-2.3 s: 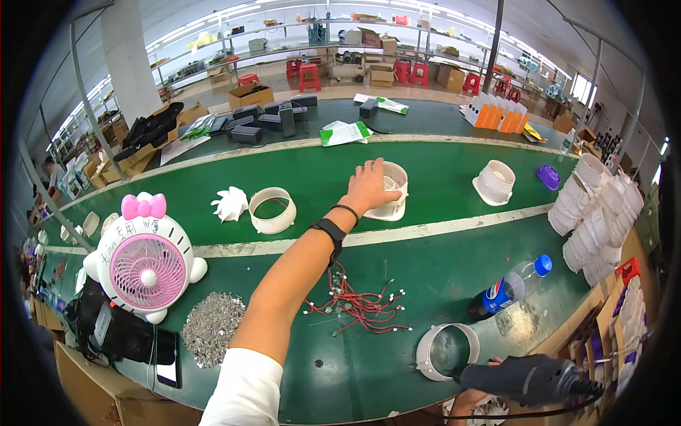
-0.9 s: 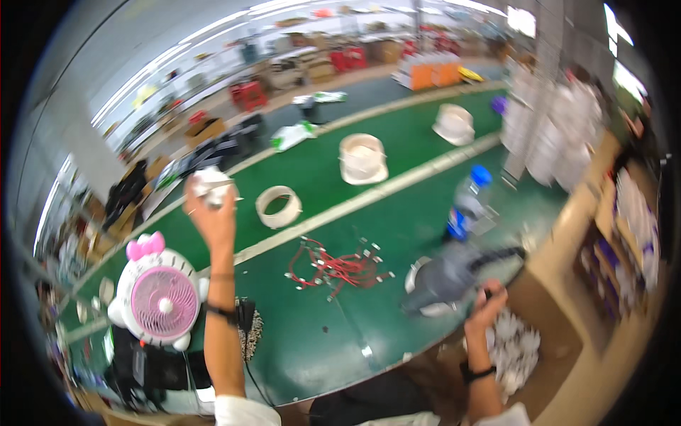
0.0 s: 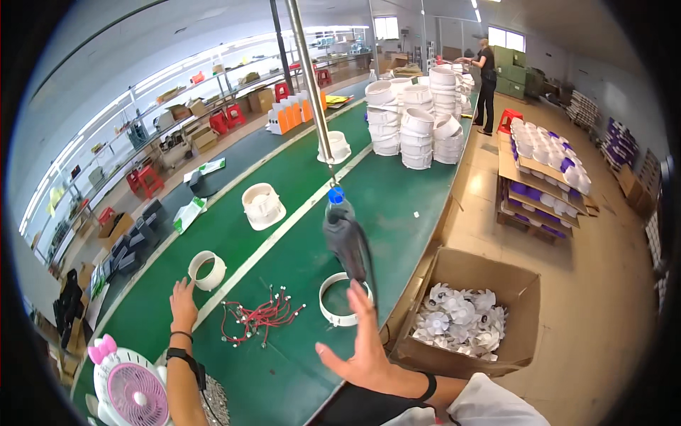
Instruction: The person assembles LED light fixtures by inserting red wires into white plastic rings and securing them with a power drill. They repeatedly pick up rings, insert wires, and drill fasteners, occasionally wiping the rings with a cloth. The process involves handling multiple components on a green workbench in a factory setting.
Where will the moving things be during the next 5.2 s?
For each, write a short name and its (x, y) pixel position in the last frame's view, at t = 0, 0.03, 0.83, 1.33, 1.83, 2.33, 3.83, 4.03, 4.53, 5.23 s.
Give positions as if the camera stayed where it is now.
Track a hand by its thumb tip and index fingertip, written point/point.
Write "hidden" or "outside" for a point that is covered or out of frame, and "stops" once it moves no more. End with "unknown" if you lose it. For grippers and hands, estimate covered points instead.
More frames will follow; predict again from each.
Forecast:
dark gray electric screwdriver: (345, 240) (345, 240) (368, 250) (291, 329) (244, 385) (239, 390) (240, 402) (239, 403) (238, 402) (278, 374)
white plastic ring: (206, 271) (206, 271) (190, 285) (217, 373) (256, 392) (262, 390) (263, 390) (265, 389) (267, 389) (260, 392)
left hand: (191, 299)/(191, 279) (192, 298)/(192, 278) (210, 300)/(207, 288) (269, 384)/(257, 367) (304, 394)/(293, 389) (308, 395)/(294, 389) (303, 403)/(287, 393) (303, 402)/(289, 393) (302, 402)/(290, 394) (268, 405)/(255, 399)
right hand: (322, 353)/(350, 297) (323, 343)/(356, 290) (340, 269)/(351, 238) (285, 333)/(293, 311) (241, 383)/(256, 365) (234, 391)/(246, 374) (233, 408)/(244, 385) (232, 409)/(246, 385) (246, 407)/(250, 385) (274, 364)/(274, 349)

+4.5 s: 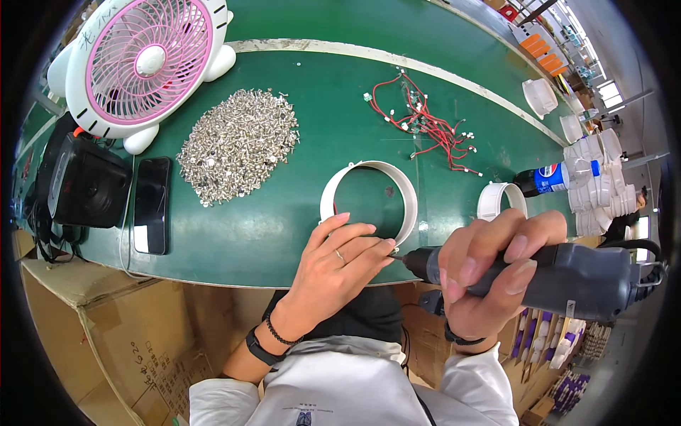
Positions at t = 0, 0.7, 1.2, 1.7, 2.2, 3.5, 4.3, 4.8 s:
dark gray electric screwdriver: (537, 277) (559, 267) (578, 245) (578, 224) stops
white plastic ring: (368, 209) (371, 208) (369, 208) (371, 203) (440, 219) outside outside outside
left hand: (382, 261)/(391, 244) (351, 232)/(358, 213) (361, 272)/(370, 240) (368, 253)/(379, 244) (478, 154)/(459, 102) (298, 7)/(300, 1) (444, 202)/(452, 199) outside
right hand: (503, 282)/(515, 240) (598, 270)/(583, 242) (509, 241)/(518, 230) (456, 249)/(479, 230) (447, 245)/(471, 227) (444, 251)/(464, 246) (435, 243)/(455, 239) (444, 241)/(462, 236)

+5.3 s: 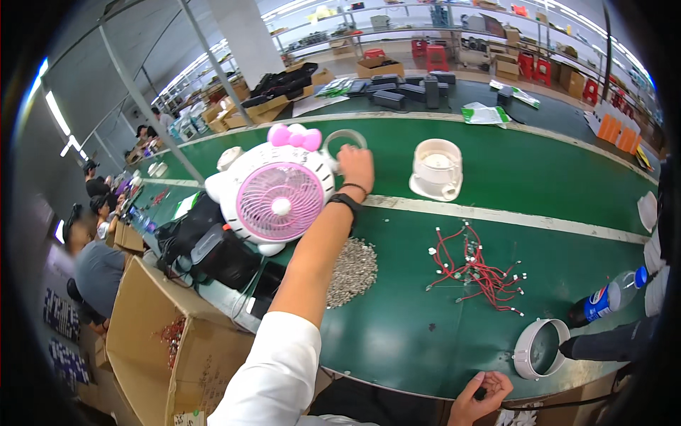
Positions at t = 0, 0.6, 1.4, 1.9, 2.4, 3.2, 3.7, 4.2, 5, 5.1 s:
dark gray electric screwdriver: (612, 343) (612, 343) (552, 395) (512, 406) (507, 418) (497, 412) (484, 420) (571, 371) (621, 357) (621, 357)
white plastic ring: (344, 148) (413, 346) (433, 346) (430, 343) (429, 342) (426, 343) (429, 343) (420, 346) (426, 342) (429, 338)
left hand: (362, 159)/(362, 158) (450, 367)/(447, 355) (432, 388)/(440, 377) (431, 385)/(438, 374) (433, 386)/(443, 375) (412, 378)/(426, 372) (423, 385)/(433, 374) (358, 314)/(364, 300) (411, 387)/(424, 381) (405, 390)/(418, 382)
right hand: (480, 373)/(494, 375) (554, 381)/(586, 389) (518, 412)/(535, 374) (461, 400)/(488, 378) (456, 409)/(479, 391) (448, 407)/(477, 384) (423, 411)/(455, 388) (531, 368)/(565, 328) (444, 365)/(455, 347) (442, 365)/(456, 347)

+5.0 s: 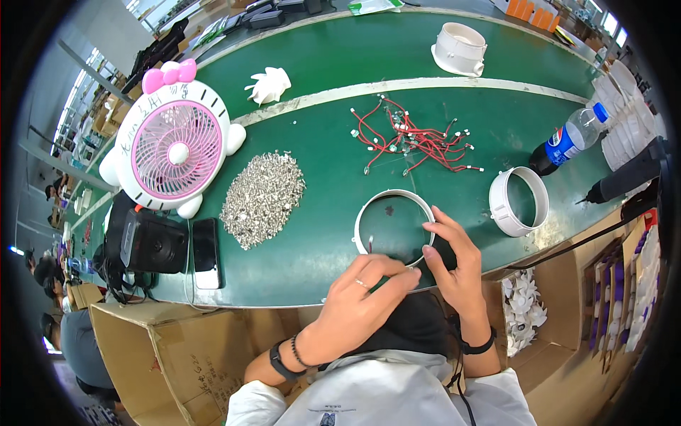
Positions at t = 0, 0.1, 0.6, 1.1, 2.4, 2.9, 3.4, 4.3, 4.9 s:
white plastic ring: (395, 228) (396, 224) (394, 225) (396, 224) (408, 223) (403, 216) (392, 219) (285, 56) (256, 59)
white plastic fan blade: (268, 85) (268, 85) (280, 80) (287, 67) hidden hidden hidden hidden hidden
left hand: (404, 286)/(415, 272) (399, 290)/(410, 273) (327, 91)/(304, 73) (286, 67)/(264, 64) (383, 276)/(387, 255) (405, 268)/(409, 249) (408, 260)/(412, 243) (288, 88)/(282, 76) (258, 68)/(255, 61)
right hand: (426, 249)/(429, 225) (424, 250)/(429, 224) (419, 251)/(426, 224) (415, 252)/(420, 226) (416, 251)/(426, 220) (436, 248)/(447, 220) (454, 243)/(456, 225) (454, 251)/(452, 234) (447, 252)/(449, 238)

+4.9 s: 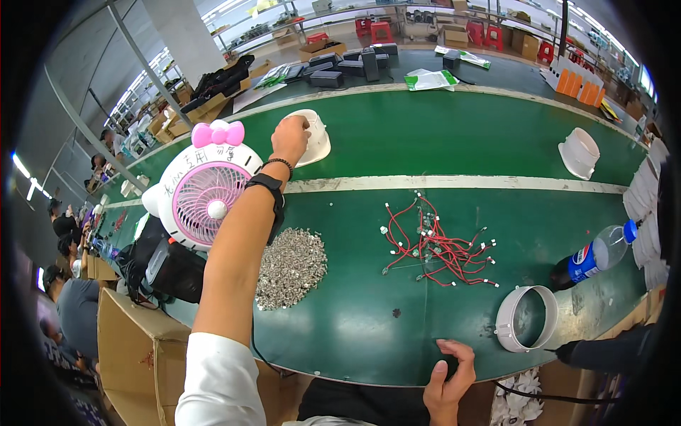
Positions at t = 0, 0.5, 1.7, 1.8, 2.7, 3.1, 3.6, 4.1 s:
white plastic ring: (305, 128) (313, 126) (344, 122) (345, 122) (391, 123) stops
left hand: (307, 134)/(305, 126) (314, 129)/(314, 124) (333, 131)/(335, 127) (335, 131)/(337, 127) (374, 223)/(370, 221) (333, 338)/(318, 346) (328, 342)/(327, 342) (351, 337)/(355, 327)
right hand: (439, 359)/(447, 345) (436, 360)/(445, 345) (434, 359)/(445, 344) (435, 359)/(445, 344) (418, 346)/(433, 332) (417, 344)/(433, 332) (419, 345)/(432, 341) (431, 341)/(444, 332)

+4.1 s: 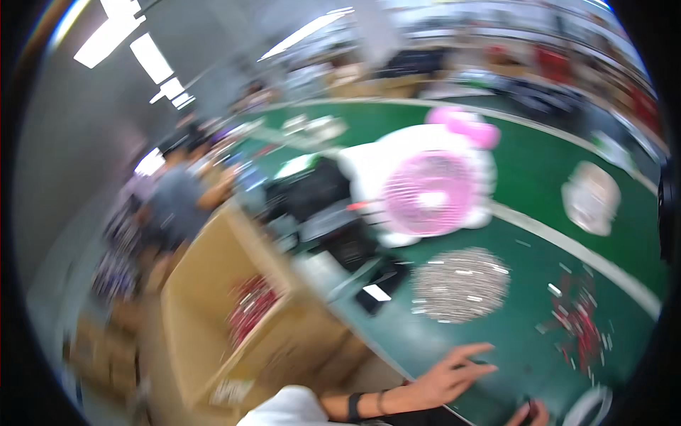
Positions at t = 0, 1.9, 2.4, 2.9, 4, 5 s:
left hand: (471, 378)/(483, 371) (485, 379)/(488, 375) (486, 382)/(488, 378) (486, 379)/(482, 373) (433, 369)/(447, 358) (537, 364)/(569, 296)

